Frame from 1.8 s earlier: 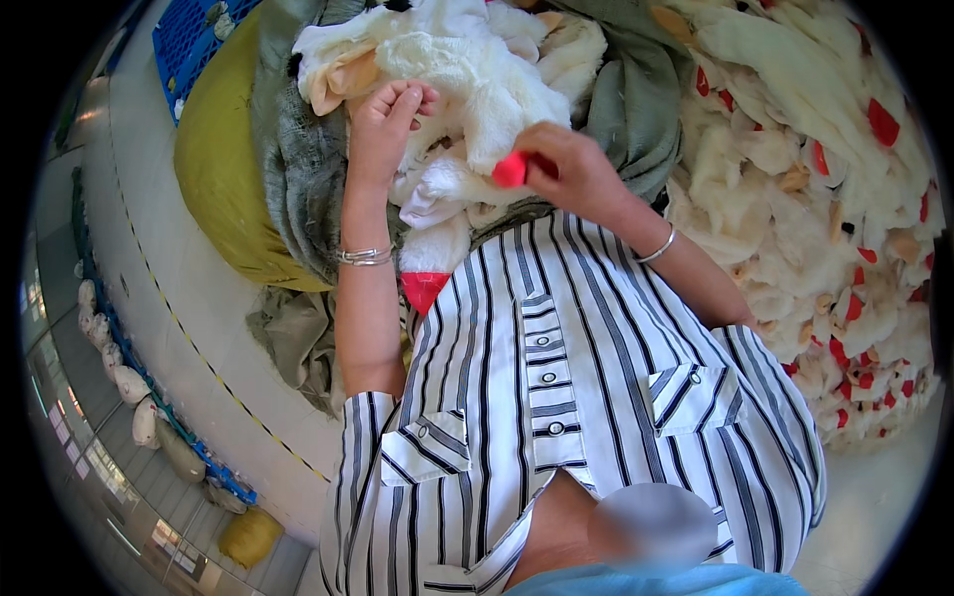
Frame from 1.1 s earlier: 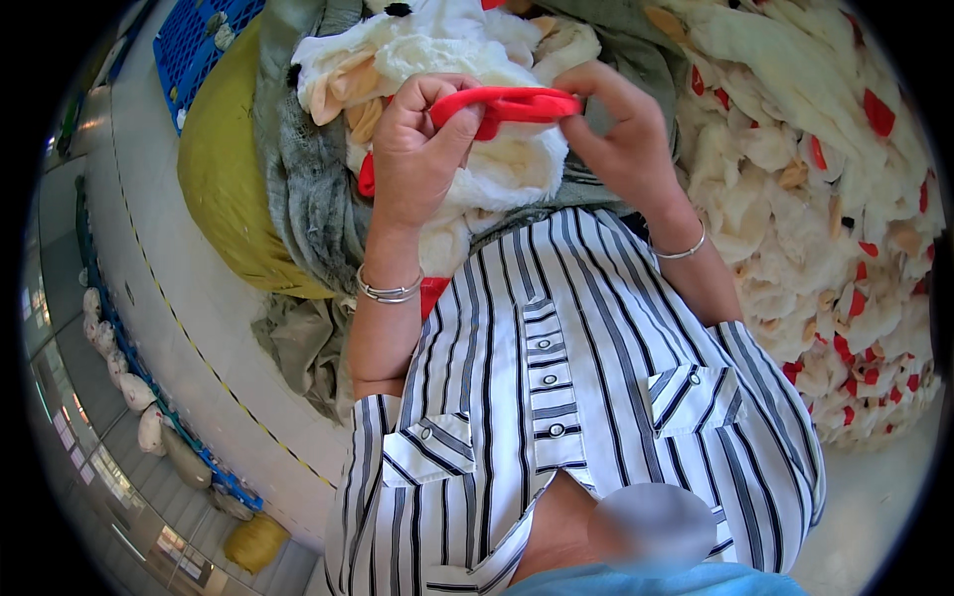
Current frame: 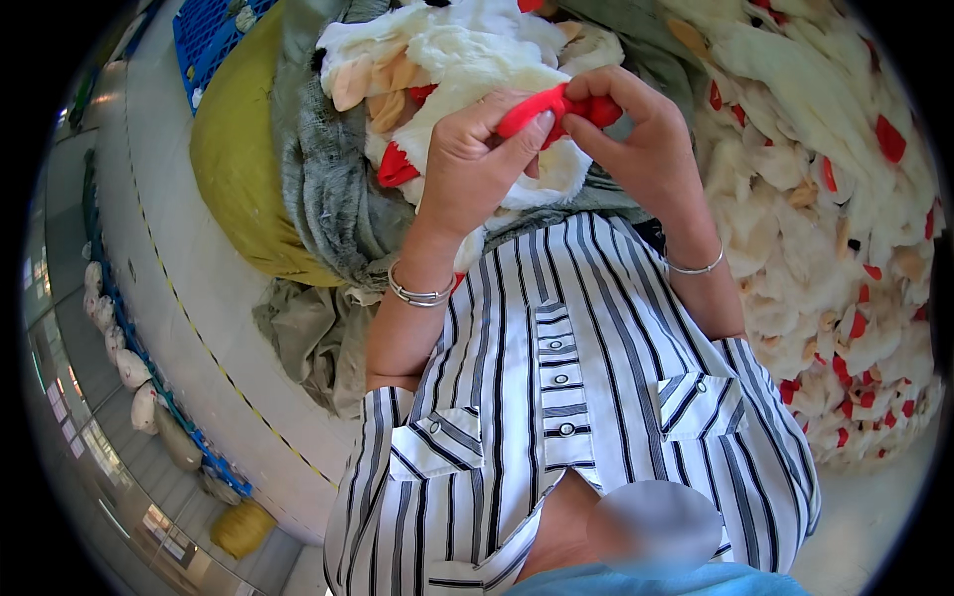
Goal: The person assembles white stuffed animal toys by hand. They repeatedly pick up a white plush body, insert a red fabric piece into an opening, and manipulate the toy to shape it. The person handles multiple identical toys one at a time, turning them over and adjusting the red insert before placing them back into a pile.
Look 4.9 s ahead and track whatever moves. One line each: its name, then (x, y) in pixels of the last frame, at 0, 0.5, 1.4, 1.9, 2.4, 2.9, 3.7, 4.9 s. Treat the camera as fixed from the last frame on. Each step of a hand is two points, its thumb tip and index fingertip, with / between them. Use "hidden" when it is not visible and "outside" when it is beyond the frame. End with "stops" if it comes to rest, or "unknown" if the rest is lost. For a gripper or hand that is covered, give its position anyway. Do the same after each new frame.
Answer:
white plush lamb skin with red feet: (492, 104) (487, 105) (523, 84) (508, 109) (501, 115) (508, 101) (513, 98) hidden
left hand: (548, 121)/(557, 113) (559, 152)/(565, 150) (336, 132)/(330, 115) (404, 114)/(403, 84) (436, 99)/(446, 80) (433, 94)/(430, 69) (489, 116)/(498, 92) unknown
right hand: (575, 121)/(581, 103) (632, 90)/(616, 67) (744, 52)/(731, 42) (534, 125)/(526, 117) (501, 125)/(513, 95) (487, 144)/(494, 117) (546, 119)/(525, 84) unknown

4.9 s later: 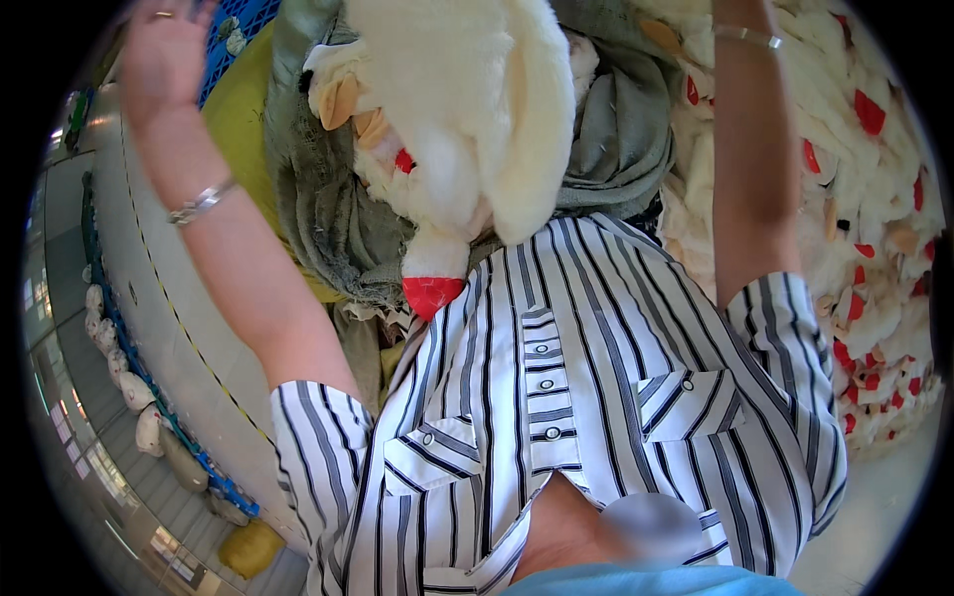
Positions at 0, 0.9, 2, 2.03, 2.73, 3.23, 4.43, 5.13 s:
white plush lamb skin with red feet: (435, 250) (435, 250) (458, 205) (460, 206) (422, 102) (518, 96) (459, 126) (489, 65)

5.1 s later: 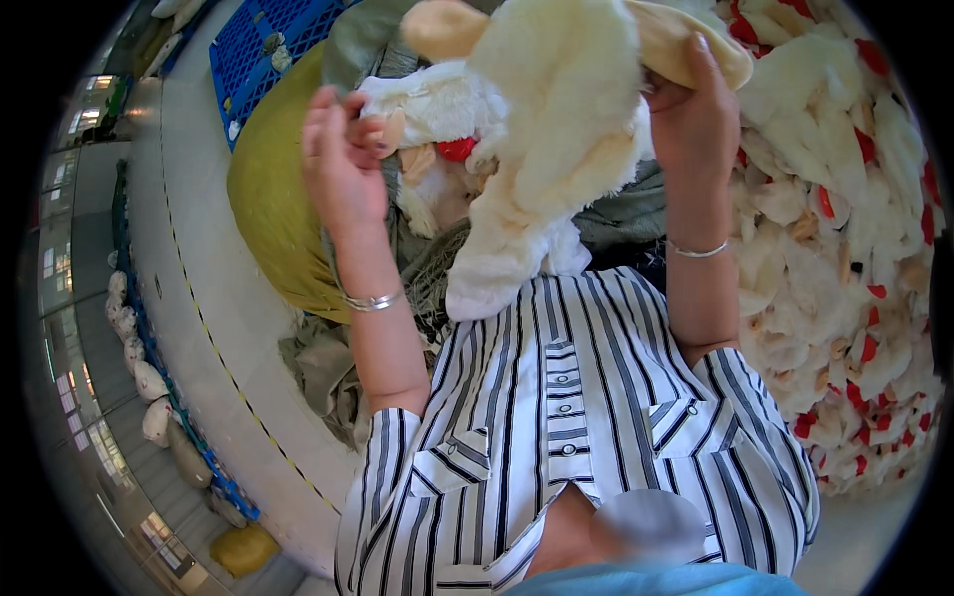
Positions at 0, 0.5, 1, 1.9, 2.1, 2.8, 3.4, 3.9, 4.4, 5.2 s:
white plush lamb skin with red feet: (544, 142) (488, 167) (510, 177) (530, 182) (528, 183) (513, 184) (522, 132) (511, 142) (492, 139) (516, 147)
left hand: (333, 112)/(344, 92) (425, 131)/(434, 114) (454, 159)/(449, 132) (461, 135)/(488, 133) (447, 140)/(477, 132) (435, 144)/(465, 128) (414, 39)/(412, 56) (560, 185)/(553, 147) (317, 146)/(325, 138) (474, 104)/(502, 72)
right hand: (675, 45)/(647, 26) (527, 189)/(517, 192) (538, 116)/(531, 107) (523, 171)/(511, 142) (514, 192)/(506, 151) (503, 191)/(499, 155) (655, 66)/(620, 72) (579, 147)/(580, 139) (633, 97)/(624, 95) (507, 157)/(515, 115)

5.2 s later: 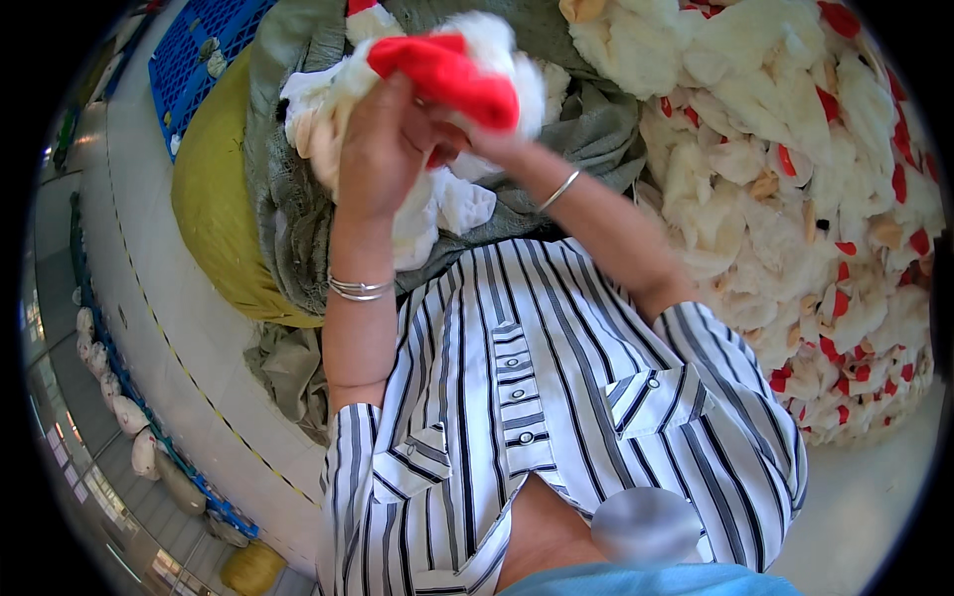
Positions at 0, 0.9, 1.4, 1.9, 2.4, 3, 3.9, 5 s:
white plush lamb skin with red feet: hidden (476, 117) (469, 106) (444, 145) (449, 153) (449, 135) (436, 150) (443, 174)
left hand: (385, 88)/(414, 50) (336, 143)/(353, 129) (401, 147)/(434, 124) (337, 137)/(380, 107) (317, 120)/(349, 96) (269, 132)/(294, 102) (375, 142)/(382, 127) (390, 132)/(387, 117)
right hand: (435, 138)/(440, 94) (475, 141)/(477, 129) (549, 34)/(505, 5) (506, 126)/(478, 115) (496, 131)/(495, 78) (572, 50)/(559, 41) (481, 115)/(468, 110) (449, 187)/(459, 197)

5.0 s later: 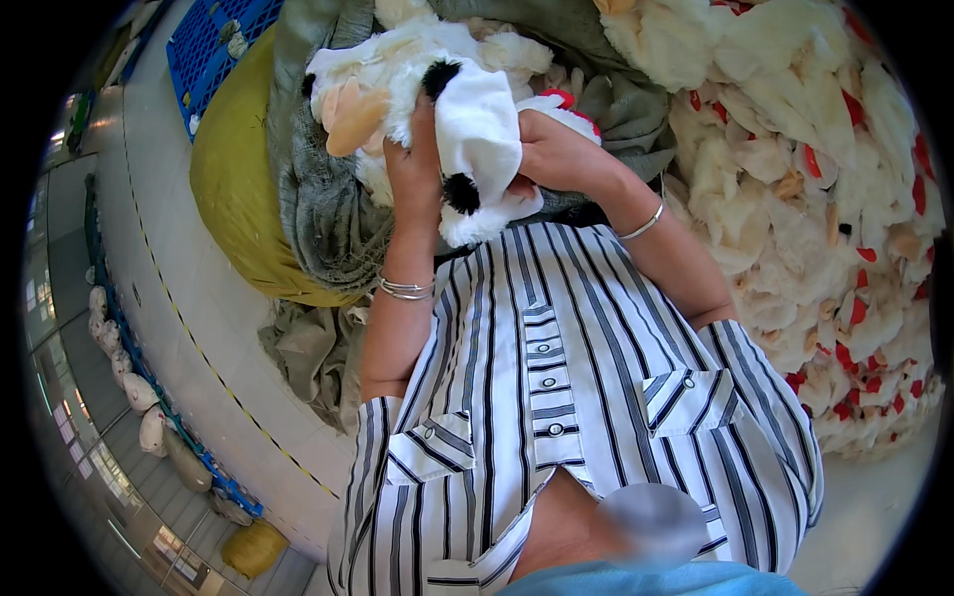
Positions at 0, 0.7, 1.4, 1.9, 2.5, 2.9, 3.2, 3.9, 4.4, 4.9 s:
white plush lamb skin with red feet: (477, 149) (450, 80) (455, 84) (441, 81) (459, 103) (514, 70) hidden hidden hidden hidden
white plush lamb skin with red feet: (365, 63) (365, 63) (365, 63) (365, 63) (365, 63) (365, 63) (387, 75) (418, 110) (499, 167) (499, 132)
left hand: (423, 103)/(419, 89) (393, 101)/(375, 91) (327, 147)/(322, 151) (199, 73)/(188, 78) (450, 133)/(444, 135) (347, 108)/(359, 107) (350, 98)/(358, 106) (309, 114)/(323, 100) (448, 114)/(457, 118) (332, 91)/(347, 99)
right hand: (484, 162)/(492, 174) (523, 103)/(526, 105) (667, 12)/(649, 11) unknown

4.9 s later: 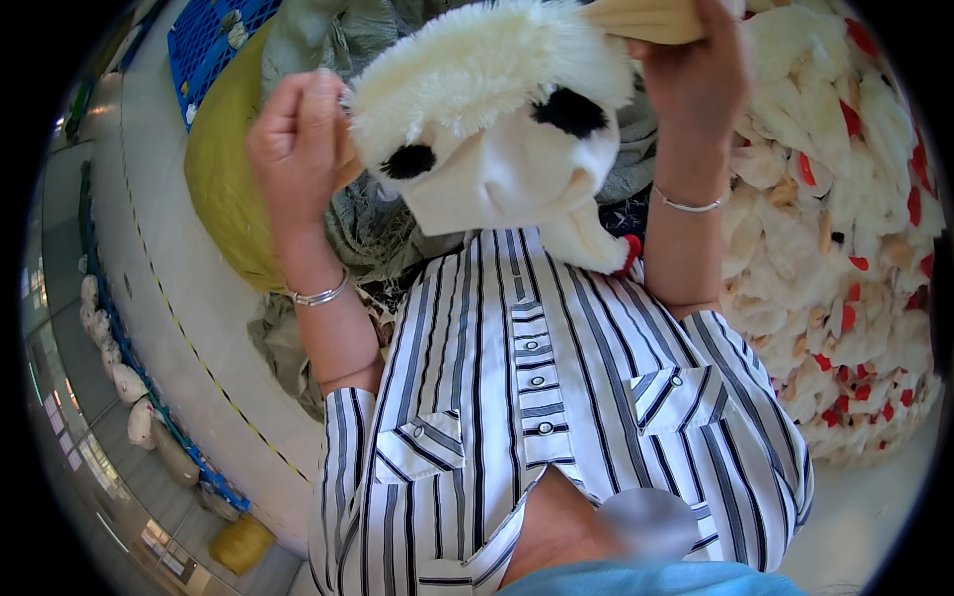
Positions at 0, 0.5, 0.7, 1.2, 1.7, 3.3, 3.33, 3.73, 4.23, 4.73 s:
white plush lamb skin with red feet: (492, 127) (447, 151) (468, 141) (441, 136) (454, 120) (476, 100) (475, 99) (479, 87) (445, 89) (476, 173)
left hand: (328, 83)/(343, 92) (321, 140)/(314, 156) (438, 143)/(418, 125) (379, 94)/(404, 90) (404, 91)/(423, 87) (336, 148)/(338, 139) (325, 146)/(326, 136) (208, 186)/(222, 153) (158, 175)/(181, 132) (433, 124)/(439, 124)
right hand: outside (552, 40)/(531, 45) (486, 15)/(463, 40) (460, 126)/(455, 111) (465, 157)/(456, 149) (614, 77)/(614, 78) (617, 72)/(616, 73) (824, 59)/(799, 35) outside (462, 203)/(495, 191)

